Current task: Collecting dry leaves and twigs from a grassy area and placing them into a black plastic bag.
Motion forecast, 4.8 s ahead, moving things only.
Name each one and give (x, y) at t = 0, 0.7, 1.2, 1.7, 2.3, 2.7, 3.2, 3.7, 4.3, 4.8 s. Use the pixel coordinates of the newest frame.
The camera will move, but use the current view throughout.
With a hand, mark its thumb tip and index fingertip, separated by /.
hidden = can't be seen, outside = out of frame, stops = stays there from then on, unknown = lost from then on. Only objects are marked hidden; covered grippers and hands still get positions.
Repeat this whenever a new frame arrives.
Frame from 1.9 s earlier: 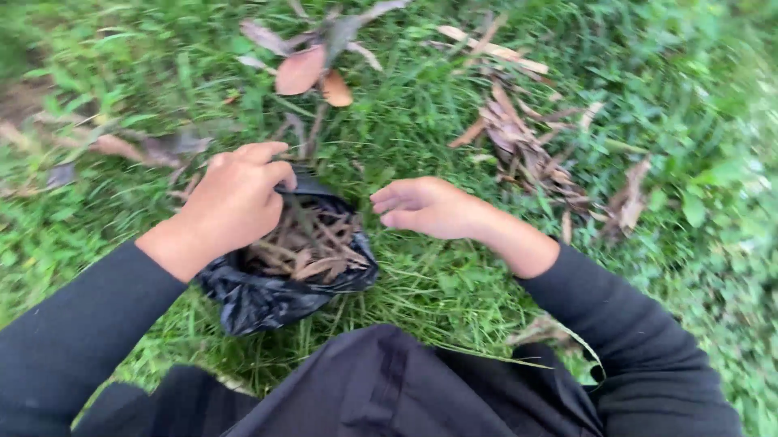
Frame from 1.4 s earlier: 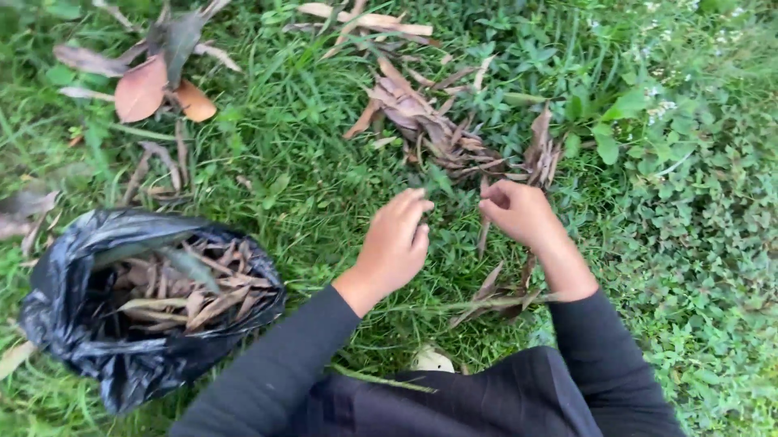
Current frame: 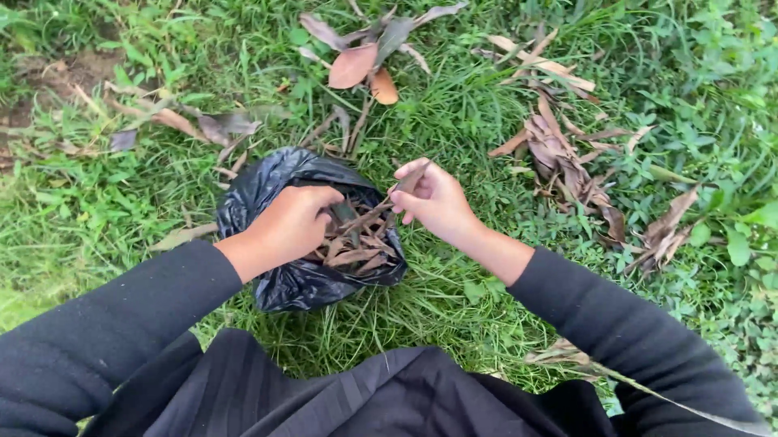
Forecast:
broad spotted dry leaf: hidden hidden (625, 353) (630, 333) (568, 205) (343, 193) (328, 224) (332, 234) (337, 245) (337, 245)
small bunch of curled dry leaves: (559, 354) (559, 354) (559, 354) (559, 354) (559, 354) (559, 354) (559, 354) (559, 354) (559, 354) (570, 337)
left hand: (325, 213)/(338, 199) (396, 200)/(414, 187) (583, 268)/(597, 260) (588, 278)/(595, 272) (468, 191)/(485, 178) (308, 177)/(328, 167) (299, 180)/(320, 170) (449, 202)/(464, 198) (576, 316)/(589, 308) (575, 331)/(590, 324)
right hand: (395, 199)/(398, 180) (482, 216)/(471, 205) (645, 309)/(650, 300) (635, 320)/(642, 313) (597, 186)/(603, 181) (381, 189)/(383, 184) (360, 232)/(366, 201) (575, 246)/(562, 232) (589, 337)/(623, 329) (581, 332)/(585, 331)

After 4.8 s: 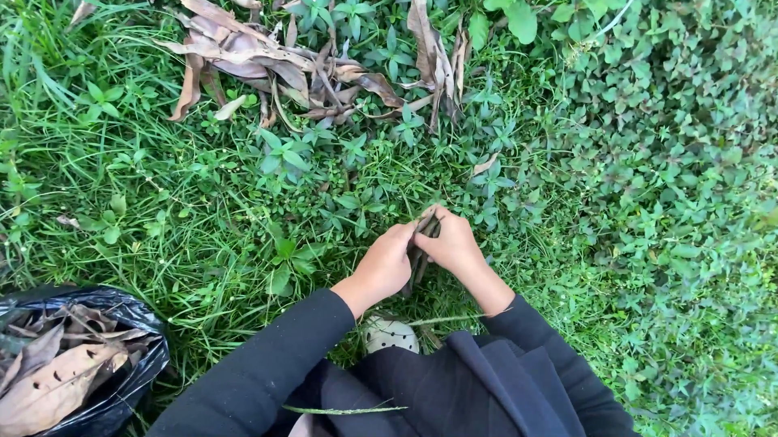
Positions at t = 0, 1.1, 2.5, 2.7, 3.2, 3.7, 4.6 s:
black plastic bag: (73, 362) (73, 362) (76, 280) (103, 230) (147, 185) stops
small bunch of curled dry leaves: (423, 237) (25, 320) hidden hidden hidden hidden hidden
twisted gray-brown leaf: hidden hidden hidden outside outside (142, 371) outside
left hand: (400, 249)/(416, 226) outside outside outside outside (135, 410)/(152, 378) outside
right hand: (416, 236)/(424, 228) outside outside (87, 158)/(70, 140) outside (160, 333)/(146, 341) outside

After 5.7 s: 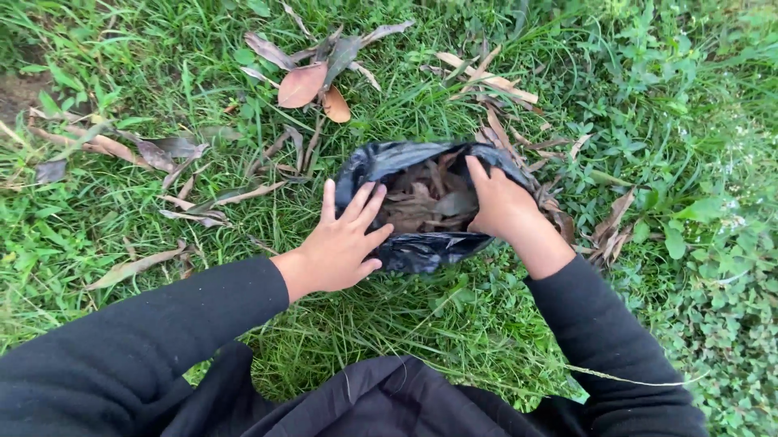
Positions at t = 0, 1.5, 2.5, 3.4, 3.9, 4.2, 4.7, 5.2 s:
long pale dry leaf: (134, 267) (163, 240) (224, 268) (434, 107) hidden hidden hidden hidden
bunch of gray dry leaves and twigs: (188, 182) (188, 182) (207, 176) (522, 129) (470, 193) (462, 194) (438, 197) hidden
left hand: (379, 264)/(385, 230) (167, 254)/(176, 258) (196, 236)/(193, 234) (443, 130)/(444, 124) (446, 196)/(454, 173) (432, 192)/(460, 149) (396, 217)/(404, 214) (395, 223)/(377, 221)
right hand: (467, 232)/(470, 155) (221, 224)/(222, 218) (207, 187)/(201, 181) (509, 134)/(506, 126) (462, 190)/(455, 191) (441, 200)/(440, 208) (463, 209)/(454, 191) (449, 217)/(450, 217)

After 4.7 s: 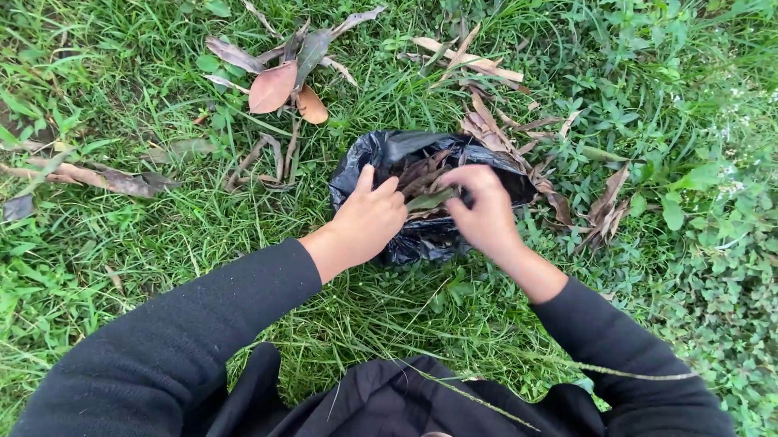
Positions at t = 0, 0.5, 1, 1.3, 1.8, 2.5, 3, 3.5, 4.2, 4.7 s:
black plastic bag: (425, 194) (415, 206) (447, 193) stops
bunch of long reddish-brown leaves: (85, 176) (85, 176) (85, 176) (85, 176) (85, 176) (36, 178) (26, 162) (113, 154) (201, 210) (277, 177)
left hand: (384, 217)/(392, 213) (383, 225)/(364, 224) (206, 229)/(226, 218) (31, 220)/(24, 193) (59, 204)/(45, 199) outside/(22, 191) (29, 174)/(45, 173) (108, 182)/(129, 175) (125, 286)/(116, 281) (126, 260)/(125, 263)
right hand: (452, 202)/(442, 184) (439, 210)/(441, 210) (266, 215)/(268, 211) (124, 197)/(112, 175) (137, 193)/(139, 175) (67, 184)/(70, 186) (54, 165)/(49, 168) (107, 183)/(104, 184) (212, 229)/(212, 240) (303, 193)/(304, 200)

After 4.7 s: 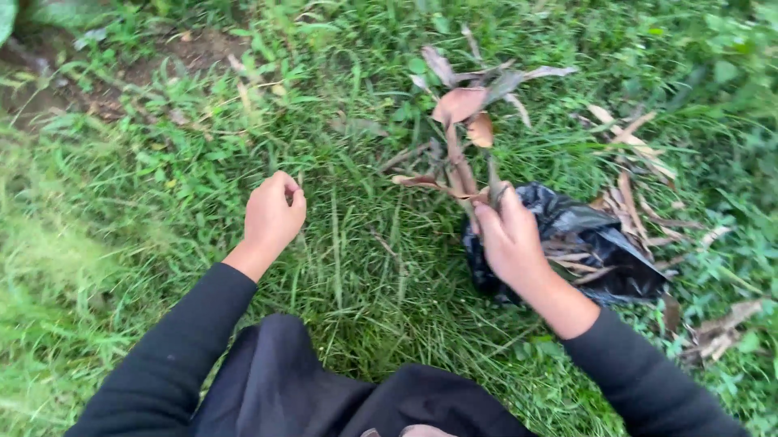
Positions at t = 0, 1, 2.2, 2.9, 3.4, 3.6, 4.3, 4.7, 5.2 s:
black plastic bag: (565, 246) (538, 247) (338, 163) (315, 118) (306, 122) (308, 129) stops
bunch of long reddish-brown leaves: (459, 180) (573, 264) hidden hidden hidden hidden hidden hidden hidden
stick-like brown dry leaf: (449, 154) (449, 154) hidden hidden hidden hidden (434, 123) (473, 101) (491, 117)
small bunch of thin leaves and twigs: (416, 155) (416, 155) (416, 155) (416, 155) (416, 155) (416, 155) (416, 155) (452, 159) (456, 172)
left hand: (298, 196)/(296, 198) (533, 225)/(570, 198) (277, 184)/(279, 142) (307, 112)/(326, 103) (375, 107)/(386, 95) (396, 150)/(407, 151) (408, 179)/(410, 173) (454, 157)/(441, 153) (451, 178)/(447, 164)
right hand: (485, 203)/(482, 209) (628, 302)/(635, 299) (423, 201)/(401, 103) (445, 165)/(439, 165) (423, 163)/(414, 131) (417, 157)/(416, 145) (452, 126)/(448, 121) (500, 110)/(492, 112) (518, 131)/(507, 132)

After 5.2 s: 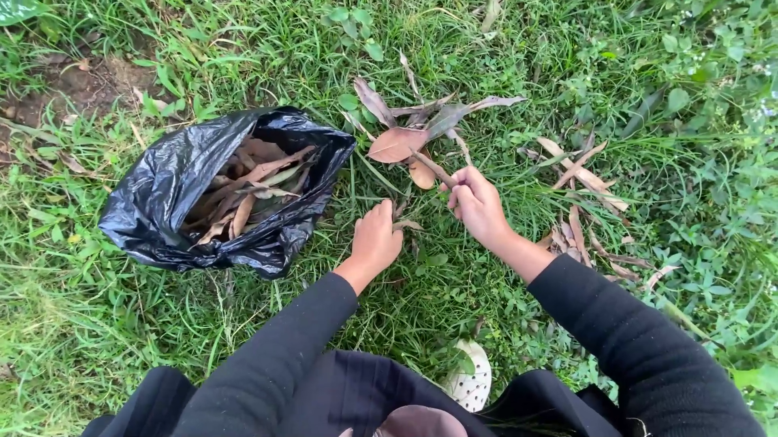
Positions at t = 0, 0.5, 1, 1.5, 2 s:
stick-like brown dry leaf: (434, 168) (406, 166) (300, 158) (272, 159) (271, 169)
small bunch of thin leaves and twigs: (402, 218) (380, 218) (269, 180) (218, 151) (221, 142)
left hand: (394, 230)/(392, 214) (376, 236)/(379, 230) (255, 215)/(259, 207) (210, 175)/(196, 148) (220, 169)/(217, 132)
right hand: (459, 189)/(448, 189) (427, 188)/(409, 180) (333, 164)/(318, 155) (307, 183)/(285, 153) (329, 207)/(313, 196)

